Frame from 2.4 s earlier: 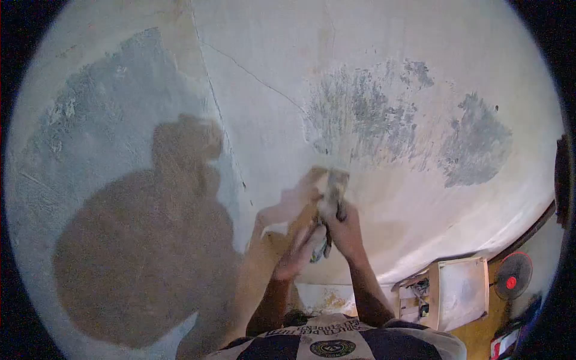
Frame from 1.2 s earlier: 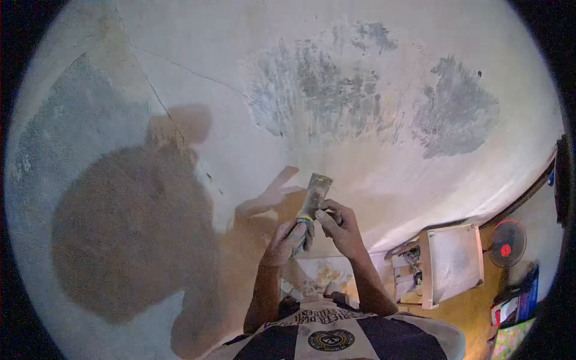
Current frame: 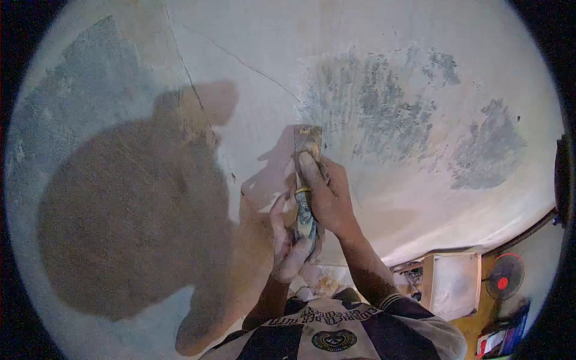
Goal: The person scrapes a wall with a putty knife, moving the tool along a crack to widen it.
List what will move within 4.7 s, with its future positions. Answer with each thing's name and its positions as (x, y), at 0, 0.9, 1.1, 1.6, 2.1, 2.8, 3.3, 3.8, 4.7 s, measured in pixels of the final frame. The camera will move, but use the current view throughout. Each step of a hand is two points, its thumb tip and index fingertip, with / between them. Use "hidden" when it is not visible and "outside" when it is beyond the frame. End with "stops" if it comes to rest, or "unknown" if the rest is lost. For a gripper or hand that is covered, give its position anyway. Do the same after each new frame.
putty knife with a blue-green and yellow handle: (305, 184) (304, 163) (304, 172) (308, 173) (308, 173) (303, 159) (302, 155) (301, 154) (300, 133)
left hand: (311, 242)/(289, 196) (305, 171)/(297, 148) (300, 189)/(297, 154) (301, 188)/(292, 155) (304, 199)/(296, 162) (294, 184)/(290, 142) (304, 185)/(288, 139) (299, 180)/(284, 133) (296, 167)/(285, 113)
right hand: (304, 160)/(295, 173) (303, 143)/(301, 137) (304, 144)/(301, 148) (308, 144)/(309, 165) (308, 143)/(307, 159) (304, 127)/(306, 150) (304, 126)/(306, 148) (304, 117)/(302, 135) (310, 86)/(308, 112)

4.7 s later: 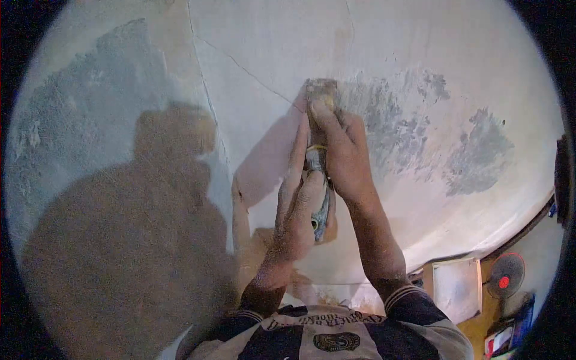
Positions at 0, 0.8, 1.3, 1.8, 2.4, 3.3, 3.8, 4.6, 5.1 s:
putty knife with a blue-green and yellow handle: (318, 148) (328, 153) (336, 158) (347, 146) (353, 144) (370, 153) (379, 142) (387, 145) (378, 138)
left hand: (320, 177)/(303, 131) (332, 183)/(313, 136) (340, 181)/(320, 127) (358, 174)/(335, 116) (348, 171)/(334, 125) (376, 173)/(354, 123) (386, 172)/(364, 122) (399, 170)/(377, 119) (391, 168)/(369, 109)
right hand: (325, 107)/(321, 131) (330, 110)/(322, 136) (340, 110)/(327, 136) (358, 103)/(345, 121) (369, 99)/(354, 124) (379, 108)/(357, 123) (386, 103)/(367, 104) (388, 106)/(368, 108) (387, 95)/(364, 111)

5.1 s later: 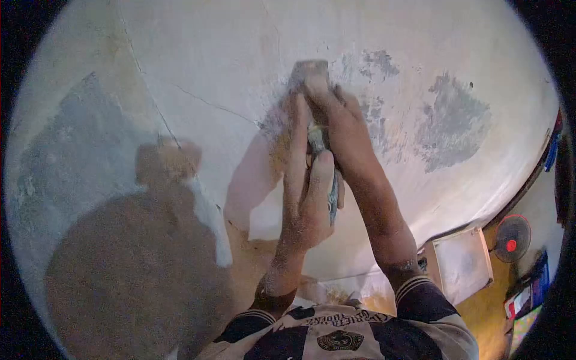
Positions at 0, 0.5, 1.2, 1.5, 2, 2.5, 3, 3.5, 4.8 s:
putty knife with a blue-green and yellow handle: (318, 130) (310, 142) (307, 142) (318, 145) (323, 149) (320, 142) (329, 137) (338, 133) (308, 218)
left hand: (329, 157)/(300, 104) (308, 149)/(287, 115) (317, 160)/(292, 116) (325, 163)/(301, 120) (333, 170)/(304, 121) (332, 158)/(303, 107) (338, 163)/(308, 114) (347, 169)/(323, 123) (307, 240)/(302, 218)
right hand: (320, 85)/(306, 106) (311, 98)/(299, 123) (312, 93)/(298, 110) (323, 97)/(309, 107) (328, 97)/(310, 112) (315, 94)/(302, 107) (332, 91)/(316, 102) (338, 86)/(321, 102) (302, 219)/(302, 223)

